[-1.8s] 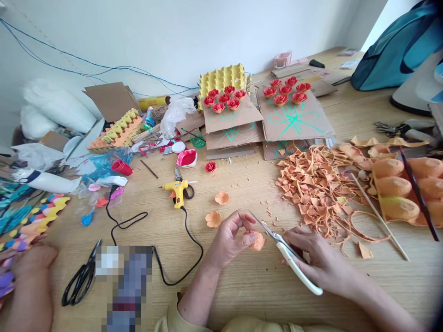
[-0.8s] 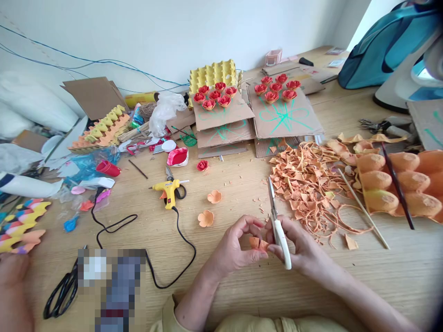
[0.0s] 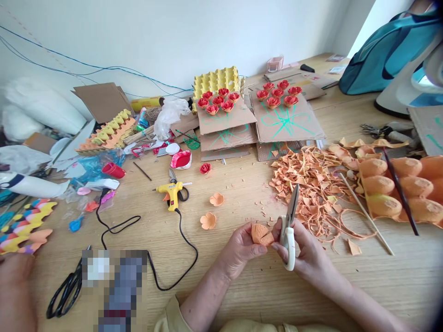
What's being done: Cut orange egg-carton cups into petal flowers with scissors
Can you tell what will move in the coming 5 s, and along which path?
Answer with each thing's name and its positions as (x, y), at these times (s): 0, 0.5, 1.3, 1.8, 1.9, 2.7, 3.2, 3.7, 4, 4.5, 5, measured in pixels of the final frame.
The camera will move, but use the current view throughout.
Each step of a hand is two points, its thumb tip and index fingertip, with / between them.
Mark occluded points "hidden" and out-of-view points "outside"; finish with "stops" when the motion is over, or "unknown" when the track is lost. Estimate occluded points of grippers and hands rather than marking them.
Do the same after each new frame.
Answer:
white-handled scissors: (289, 231) (289, 233) (270, 236) (270, 238) (270, 237) (271, 242) (273, 244) (273, 244) (273, 243) (272, 240) (287, 220)
orange egg-carton cup: (262, 234) (262, 232) (240, 216) (245, 220) (246, 221) (249, 223) (250, 224) (249, 223) (248, 222) (247, 221) (260, 229)
left hand: (271, 251)/(268, 233) (270, 250)/(271, 236) (244, 226)/(242, 226) (252, 233)/(252, 233) (254, 235)/(255, 234) (257, 239)/(258, 233) (257, 240)/(259, 239) (255, 238)/(256, 239) (253, 235)/(253, 235) (251, 233)/(251, 231) (268, 242)/(267, 233)
right hand: (273, 243)/(277, 238) (272, 244)/(276, 239) (273, 247)/(277, 245) (272, 250)/(274, 244) (272, 252)/(273, 244) (271, 260)/(272, 247) (273, 261)/(279, 255) (273, 260)/(283, 258) (274, 257)/(283, 258) (273, 250)/(283, 255) (272, 240)/(275, 232)

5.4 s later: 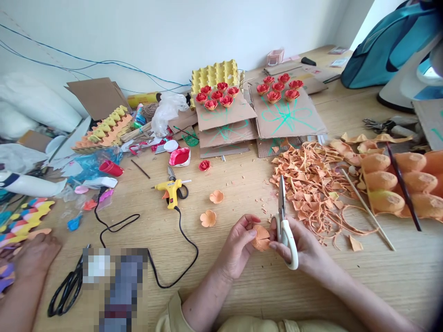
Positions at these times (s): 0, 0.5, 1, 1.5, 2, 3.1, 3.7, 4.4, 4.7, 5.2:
white-handled scissors: (284, 223) (279, 233) (281, 226) (280, 230) (272, 230) (272, 236) (274, 239) stops
orange egg-carton cup: (261, 238) (253, 230) (259, 233) (253, 217) (248, 221) (261, 227) (260, 230) (252, 233) (247, 232) (242, 232)
left hand: (257, 230)/(257, 222) (247, 226)/(251, 210) (254, 231)/(259, 218) (250, 224)/(250, 224) (246, 219)/(247, 222) (257, 229)/(261, 228) (257, 230)/(260, 234) (259, 233)/(261, 237) (261, 233)/(261, 236) (250, 235)/(256, 237)
right hand: (271, 241)/(274, 235) (289, 232)/(281, 259) (289, 224)/(280, 252) (278, 242)/(286, 248) (276, 241)/(278, 238) (274, 250)/(278, 244) (276, 252)/(287, 256) (273, 257)/(276, 244) (275, 255)/(281, 249) (274, 256)/(284, 252)

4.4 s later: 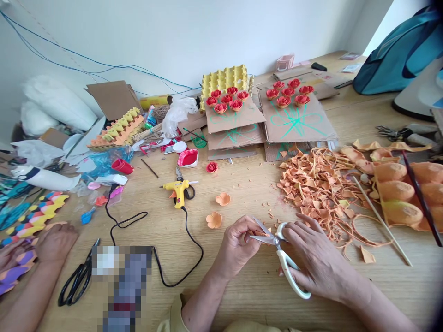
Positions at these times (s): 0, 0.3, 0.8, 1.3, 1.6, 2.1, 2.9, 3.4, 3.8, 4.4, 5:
white-handled scissors: (279, 243) (279, 244) (279, 247) (279, 245) (279, 239) (292, 224) (295, 226) (295, 225) (279, 234) (276, 238) (277, 241)
orange egg-carton cup: (259, 237) (254, 236) (249, 235) (249, 235) (258, 235) (269, 243) (270, 243) (271, 232) (253, 221) (249, 221) (254, 225)
left hand: (267, 237)/(268, 241) (268, 238)/(268, 241) (257, 239)/(263, 241) (257, 238)/(263, 239) (260, 235)/(260, 236) (274, 246)/(264, 246) (286, 267)/(276, 225) (281, 248)/(271, 222) (261, 232)/(251, 210) (260, 233)/(249, 211) (267, 239)/(256, 215)
right hand: (279, 263)/(283, 250) (282, 261)/(289, 255) (281, 262)/(291, 259) (282, 258)/(292, 260) (282, 248)/(291, 254) (284, 247)/(285, 238) (280, 247)/(282, 237) (279, 243)/(283, 234) (281, 248)/(287, 251) (278, 255)/(282, 249) (279, 260)/(283, 250)

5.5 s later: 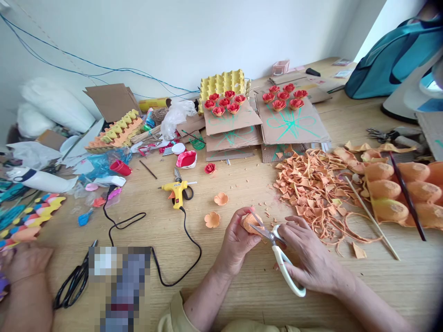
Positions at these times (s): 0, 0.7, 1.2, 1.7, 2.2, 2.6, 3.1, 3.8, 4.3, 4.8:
white-handled scissors: (275, 242) (275, 241) (275, 241) (277, 237) (290, 220) (286, 224) (283, 237) (279, 233) (274, 232) (273, 233)
orange egg-carton cup: (252, 223) (251, 220) (250, 219) (250, 221) (266, 231) (267, 242) (259, 236) (257, 226) (250, 223) (253, 225)
left hand: (263, 238)/(253, 212) (261, 235)/(250, 209) (258, 233)/(248, 208) (256, 232)/(248, 209) (271, 242)/(264, 221) (266, 238)/(258, 233) (256, 235)/(261, 217) (256, 227)/(251, 227) (250, 222)/(245, 222) (253, 223)/(247, 222)
right hand: (276, 259)/(286, 254) (276, 258)/(290, 258) (277, 254)/(290, 258) (278, 246)/(284, 253) (278, 241)/(277, 231) (276, 244)/(277, 237) (288, 236)/(282, 261) (280, 244)/(287, 249) (278, 244)/(278, 234) (278, 246)/(279, 238)

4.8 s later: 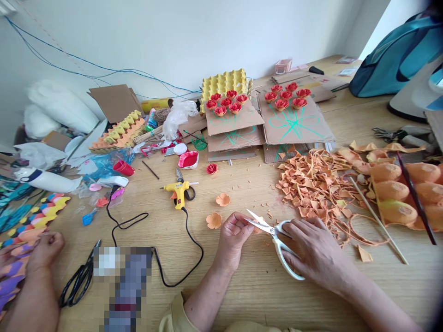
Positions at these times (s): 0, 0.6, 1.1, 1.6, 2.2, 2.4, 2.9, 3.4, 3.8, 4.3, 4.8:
white-handled scissors: (276, 234) (276, 238) (277, 241) (278, 242) (277, 240) (277, 241) (277, 242) (277, 244) (283, 233) (287, 226) (294, 217)
orange egg-carton cup: (255, 227) (264, 228) (265, 231) (263, 232) (254, 230) (255, 231) (254, 233) (252, 231) (257, 233) (271, 253) (272, 237)
left hand: (255, 225)/(250, 224) (262, 230)/(256, 229) (262, 230)/(256, 229) (260, 231)/(251, 224) (253, 228)/(246, 213) (257, 229)/(249, 212) (259, 231)/(251, 213) (255, 231)/(250, 211) (256, 232)/(251, 212) (279, 257)/(269, 221) (276, 251)/(270, 219)
right hand: (281, 248)/(282, 239) (278, 254)/(280, 240) (279, 259)/(283, 247) (280, 260)/(287, 252) (282, 254)/(286, 250) (280, 258)/(286, 252) (281, 259)/(286, 253) (281, 259)/(288, 258) (284, 245)/(286, 246) (279, 249)/(279, 238) (283, 237)/(283, 228)

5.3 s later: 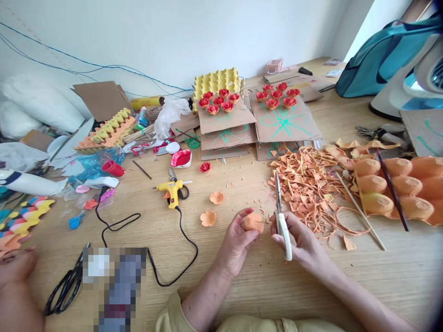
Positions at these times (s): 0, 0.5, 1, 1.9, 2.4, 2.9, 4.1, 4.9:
white-handled scissors: (281, 218) (269, 231) (267, 233) (267, 236) (269, 238) (268, 239) (273, 231) (284, 214)
orange egg-carton cup: (253, 222) (237, 213) (239, 215) (243, 220) (243, 220) (242, 218) (244, 219) (257, 230)
left hand: (260, 232)/(252, 211) (241, 221)/(234, 204) (246, 225)/(236, 205) (253, 231)/(243, 209) (254, 232)/(244, 208) (252, 230)/(241, 206) (249, 228)/(242, 209) (256, 230)/(250, 219)
right hand: (272, 235)/(276, 232) (269, 247)/(276, 248) (267, 250)/(273, 250) (266, 256)/(273, 249) (268, 257)/(275, 253) (270, 255)/(278, 255) (271, 242)/(277, 247) (271, 232)/(270, 221)

